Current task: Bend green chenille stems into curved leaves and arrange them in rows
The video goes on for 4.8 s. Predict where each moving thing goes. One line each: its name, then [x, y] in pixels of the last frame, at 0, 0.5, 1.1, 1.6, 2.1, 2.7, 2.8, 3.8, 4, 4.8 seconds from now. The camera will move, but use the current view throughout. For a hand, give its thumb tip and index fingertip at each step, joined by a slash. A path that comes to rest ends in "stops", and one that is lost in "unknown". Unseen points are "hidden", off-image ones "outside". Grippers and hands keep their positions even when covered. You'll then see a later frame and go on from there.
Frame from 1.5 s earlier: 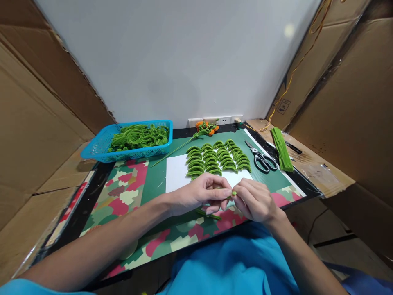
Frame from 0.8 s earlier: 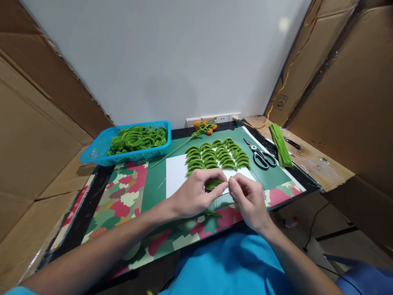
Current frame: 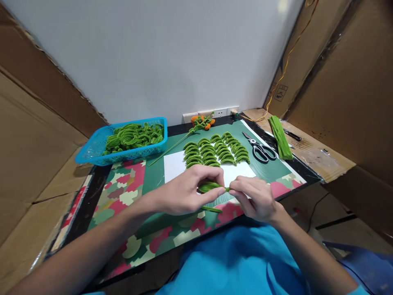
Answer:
green chenille stem leaf: [211, 188] [223, 178] [213, 179] [215, 182] [229, 189] [213, 178] [214, 180] [217, 183] stops
left hand: [228, 194]/[220, 196] [220, 182]/[221, 187] [232, 182]/[233, 183] [228, 183]/[229, 181] [226, 194]/[228, 197] [229, 181]/[229, 187] [232, 182]/[228, 191] [236, 183]/[235, 190] [235, 183]/[235, 189] [229, 182]/[231, 187]
right hand: [233, 191]/[228, 196] [227, 175]/[235, 190] [233, 181]/[231, 191] [232, 181]/[230, 189] [232, 187]/[235, 199] [235, 186]/[232, 191] [235, 186]/[228, 189] [238, 183]/[236, 189] [236, 182]/[235, 191] [232, 177]/[234, 189]

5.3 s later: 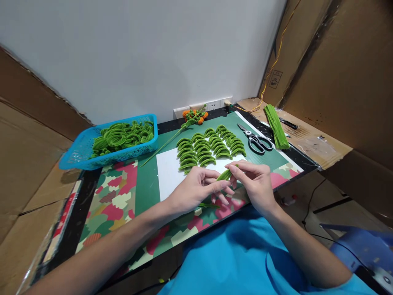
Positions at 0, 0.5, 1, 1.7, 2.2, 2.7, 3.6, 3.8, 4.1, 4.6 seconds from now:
green chenille stem leaf: [224, 175] [224, 172] [227, 178] [227, 177] [223, 178] [223, 177] [217, 175] [215, 175] [214, 175] [218, 175]
left hand: [237, 185]/[233, 194] [234, 179]/[233, 178] [236, 184]/[237, 190] [233, 181]/[233, 189] [233, 180]/[233, 180] [234, 181]/[229, 177] [224, 176]/[220, 179] [222, 176]/[220, 178] [213, 177]/[220, 176] [211, 179]/[215, 182]
right hand: [229, 168]/[225, 173] [226, 167]/[224, 164] [229, 175]/[227, 166] [229, 179]/[231, 168] [231, 176]/[229, 164] [233, 178]/[222, 166] [229, 178]/[218, 171] [225, 175]/[217, 172] [226, 178]/[217, 177] [224, 175]/[220, 175]

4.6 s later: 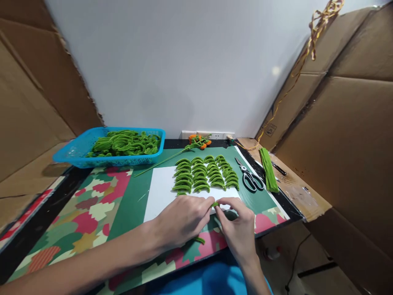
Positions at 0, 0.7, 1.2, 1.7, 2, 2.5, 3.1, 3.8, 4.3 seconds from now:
green chenille stem leaf: [215, 204] [192, 191] [180, 196] [179, 198] [179, 199] [178, 198] [180, 194] stops
green chenille stem leaf: [198, 240] hidden hidden hidden hidden hidden hidden [191, 239] [203, 220]
left hand: [207, 207]/[210, 211] [216, 260]/[220, 260] [218, 274]/[218, 264] [215, 273]/[213, 269] [215, 273]/[212, 268] [213, 271]/[210, 269] [207, 241]/[206, 245] [184, 244]/[185, 234] [201, 229]/[195, 228]
right hand: [220, 205]/[217, 205] [189, 192]/[189, 194] [182, 196]/[184, 196] [182, 196]/[182, 196] [179, 202]/[178, 196] [177, 200]/[176, 196] [197, 187]/[178, 183] [222, 212]/[221, 230] [208, 217]/[205, 217]

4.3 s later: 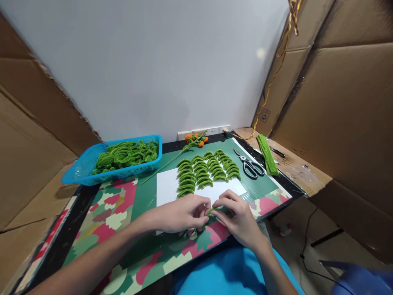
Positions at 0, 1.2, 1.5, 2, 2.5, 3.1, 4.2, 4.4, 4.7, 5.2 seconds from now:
green chenille stem leaf: [209, 213] [215, 201] [215, 201] [216, 207] [216, 207] [217, 206] [214, 205] [214, 206] [218, 203] [218, 199]
left hand: [209, 221]/[203, 221] [218, 207]/[219, 207] [219, 208]/[217, 210] [221, 219]/[219, 216] [220, 219]/[222, 214] [219, 219]/[221, 209] [217, 214]/[210, 221] [218, 214]/[210, 220] [218, 209]/[217, 216] [216, 200]/[214, 210]
right hand: [213, 210]/[211, 210] [220, 198]/[211, 187] [220, 200]/[211, 187] [221, 202]/[212, 195] [223, 202]/[209, 191] [222, 202]/[210, 194] [219, 202]/[213, 199] [217, 204]/[212, 205] [222, 202]/[215, 202] [222, 202]/[217, 197]

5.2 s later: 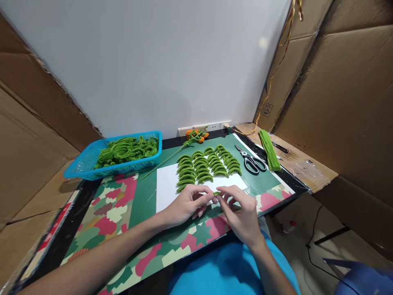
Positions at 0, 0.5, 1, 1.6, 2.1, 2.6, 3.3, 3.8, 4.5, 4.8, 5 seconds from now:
left hand: [215, 194]/[212, 205] [213, 190]/[208, 203] [211, 187]/[214, 189] [216, 202]/[219, 192] [214, 195]/[216, 186] [214, 195]/[213, 186] [214, 190]/[211, 183] [214, 191]/[207, 183] [215, 189]/[209, 186] [216, 191]/[212, 190] [215, 193]/[210, 196]
right hand: [220, 197]/[215, 192] [217, 200]/[209, 198] [217, 201]/[211, 203] [220, 199]/[216, 205] [216, 200]/[212, 201] [219, 200]/[217, 206] [218, 200]/[216, 205] [218, 200]/[214, 205] [217, 199]/[215, 204] [218, 200]/[218, 205] [216, 200]/[212, 203]

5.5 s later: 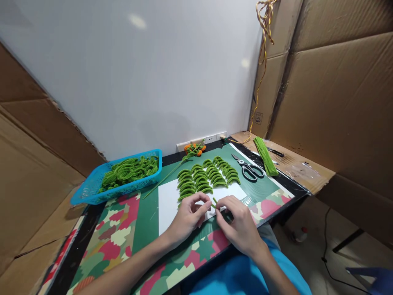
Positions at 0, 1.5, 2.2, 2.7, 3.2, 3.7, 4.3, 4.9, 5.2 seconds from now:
left hand: [215, 203]/[211, 206] [216, 205]/[214, 207] [218, 206]/[214, 208] [216, 203]/[211, 207] [217, 203]/[212, 207] [217, 202]/[212, 205] [212, 196]/[209, 200] [216, 204]/[216, 199] [216, 203]/[216, 196]
right hand: [218, 210]/[216, 213] [219, 208]/[219, 214] [220, 208]/[216, 215] [219, 207]/[217, 210] [220, 207]/[217, 214] [220, 207]/[217, 213] [219, 211]/[210, 207] [220, 209]/[211, 201] [220, 206]/[217, 207]

